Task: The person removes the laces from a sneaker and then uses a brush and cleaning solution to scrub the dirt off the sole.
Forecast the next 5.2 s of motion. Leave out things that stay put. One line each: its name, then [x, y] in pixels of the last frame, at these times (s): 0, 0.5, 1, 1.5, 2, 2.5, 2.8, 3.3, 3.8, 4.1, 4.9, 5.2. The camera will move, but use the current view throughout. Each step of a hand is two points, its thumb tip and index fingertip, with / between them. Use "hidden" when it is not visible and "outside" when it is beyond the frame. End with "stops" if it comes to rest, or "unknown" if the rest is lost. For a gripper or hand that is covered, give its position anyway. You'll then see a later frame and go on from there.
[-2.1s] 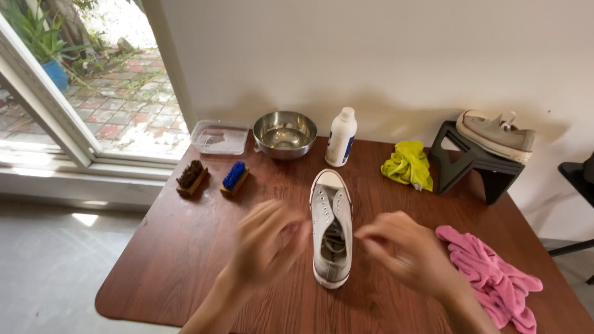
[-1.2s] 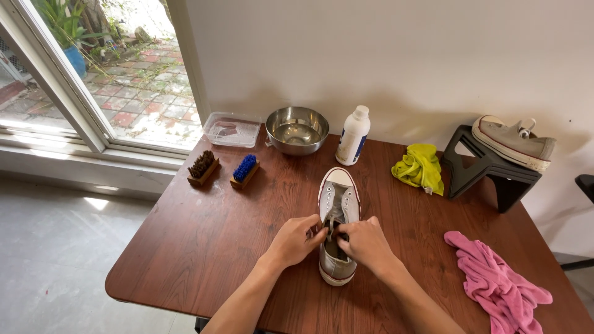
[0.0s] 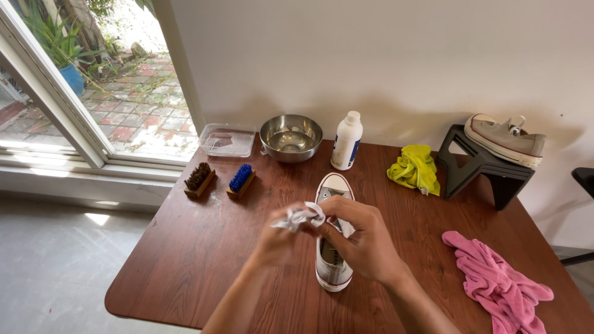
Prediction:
grey canvas sneaker: [334, 237] [334, 237] [334, 237] [334, 237] [350, 228] [354, 227] [343, 219] [362, 202] [356, 206] [334, 210] [328, 205] [322, 204]
white shoelace: [302, 217] [174, 202] [194, 237] [209, 261] [195, 250] stops
left hand: [307, 221]/[320, 218] [167, 192]/[174, 178] [185, 232]/[182, 213] [211, 236]/[200, 221] [284, 230]/[288, 224] [298, 240]/[303, 197] [292, 228]/[288, 211] [300, 227]/[299, 207] [303, 238]/[290, 187] [304, 244]/[296, 196] [310, 240]/[298, 205] [307, 237]/[299, 200]
right hand: [310, 226]/[305, 217] [386, 226]/[355, 232] [363, 227]/[357, 230] [365, 234]/[360, 233] [383, 277]/[386, 260] [389, 254]/[414, 213] [400, 206]/[406, 202] [408, 200]/[422, 185] [324, 230]/[313, 186] [305, 239]/[291, 199] [220, 177]/[254, 162] [209, 184]/[244, 154]

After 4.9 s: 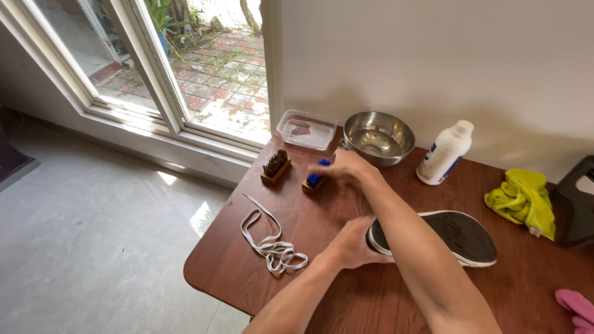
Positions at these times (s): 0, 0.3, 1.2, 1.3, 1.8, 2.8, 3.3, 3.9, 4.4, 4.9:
grey canvas sneaker: [440, 236] [435, 234] [439, 229] [439, 228] [434, 229] [428, 228] [427, 228] [428, 229] [406, 230] [438, 236]
wooden brush with blue bristles: [316, 177] [316, 177] [315, 124] [312, 124] [303, 118] [309, 131] [311, 132] [310, 121] [346, 92] [402, 118]
left hand: [397, 264]/[386, 220] [394, 260]/[389, 215] [392, 257]/[391, 214] [391, 256]/[390, 215] [390, 254]/[387, 222] [391, 251]/[382, 230] [389, 250]/[379, 234] [391, 251]/[382, 227] [391, 255]/[389, 210] [404, 260]/[397, 213]
right hand: [304, 172]/[334, 160] [294, 178]/[326, 150] [307, 141]/[325, 107] [301, 139]/[323, 107] [295, 130]/[314, 104] [297, 131]/[320, 126] [300, 133]/[320, 129] [302, 116]/[317, 118] [351, 71]/[351, 87] [410, 96]/[405, 113]

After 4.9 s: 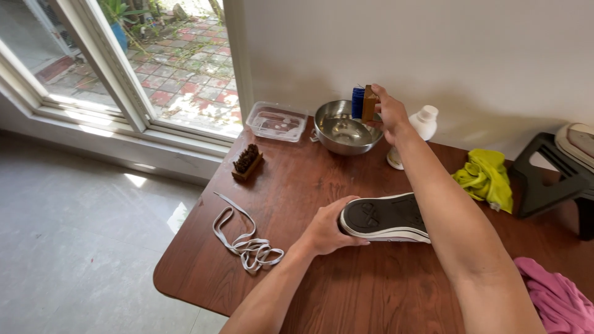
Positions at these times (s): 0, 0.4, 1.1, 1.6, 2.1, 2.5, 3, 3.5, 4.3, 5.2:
grey canvas sneaker: [401, 217] [400, 218] [396, 220] [395, 222] [395, 224] [395, 220] [394, 220] [395, 219] [389, 215] [394, 226]
wooden brush with blue bristles: [365, 104] [405, 114] [427, 205] [446, 207] [440, 202] [447, 211] [458, 221] [471, 212] [459, 213] [455, 210]
left hand: [371, 244]/[363, 198] [370, 245]/[363, 200] [367, 245]/[358, 200] [362, 249]/[351, 204] [361, 251]/[352, 205] [362, 248]/[352, 203] [363, 249]/[352, 203] [363, 248]/[352, 203] [359, 238]/[348, 202] [361, 250]/[354, 208]
right hand: [370, 81]/[368, 99] [430, 97]/[410, 114] [422, 226]/[437, 201] [455, 222]/[453, 196] [447, 213]/[450, 191] [453, 226]/[459, 202] [466, 235]/[469, 211] [473, 226]/[484, 206] [458, 218]/[468, 207] [456, 222]/[465, 201]

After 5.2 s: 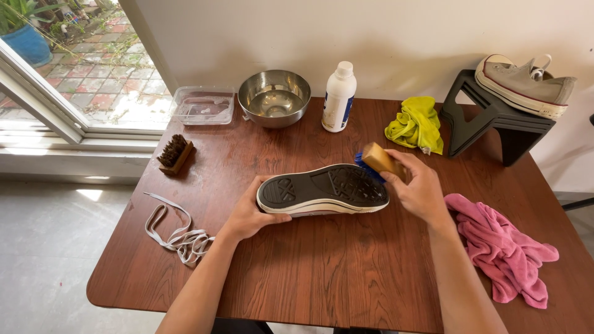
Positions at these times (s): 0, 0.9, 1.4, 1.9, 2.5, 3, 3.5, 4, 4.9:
wooden brush with blue bristles: [379, 163] [307, 190] [310, 188] [365, 164] [400, 167] [400, 180] [381, 177] [344, 183] [350, 173]
right hand: [381, 175]/[387, 153] [315, 202]/[308, 183] [317, 198]/[309, 178] [372, 175]/[369, 154] [406, 175]/[408, 154] [406, 184]/[410, 168] [378, 182]/[391, 165] [341, 196]/[347, 171] [353, 186]/[354, 165]

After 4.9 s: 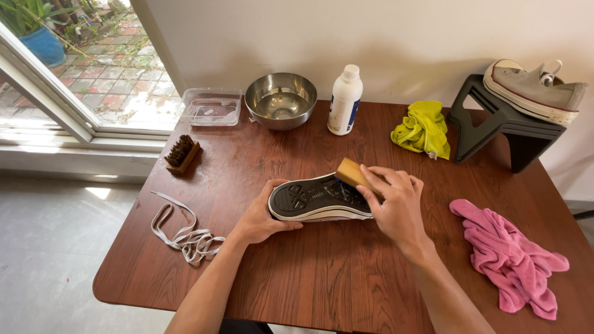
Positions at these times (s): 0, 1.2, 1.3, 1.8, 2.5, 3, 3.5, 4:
wooden brush with blue bristles: [356, 176] [363, 176] [341, 186] [342, 176] [305, 193] [310, 188] [316, 184] [326, 182]
left hand: [304, 226]/[292, 185] [301, 227]/[291, 183] [302, 230]/[293, 185] [303, 229]/[295, 182] [304, 231]/[298, 184] [306, 235]/[300, 183] stops
right hand: [359, 190]/[360, 169] [367, 189]/[367, 167] [348, 199]/[345, 180] [351, 186]/[348, 170] [312, 206]/[307, 189] [317, 200]/[312, 184] [320, 197]/[317, 181] [332, 199]/[328, 177]

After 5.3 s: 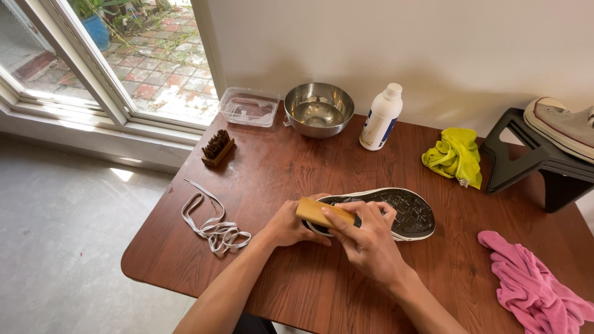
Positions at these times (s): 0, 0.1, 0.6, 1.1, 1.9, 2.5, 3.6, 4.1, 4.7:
wooden brush with blue bristles: [324, 214] [334, 205] [345, 201] [344, 209] [372, 204] [357, 217] [353, 194] [354, 192] [329, 216]
right hand: [330, 230]/[322, 213] [343, 223]/[337, 206] [353, 222]/[348, 201] [356, 226]/[348, 205] [388, 224]/[380, 192] [372, 229]/[362, 208] [356, 209]/[350, 193] [358, 207]/[351, 189] [339, 227]/[326, 215]

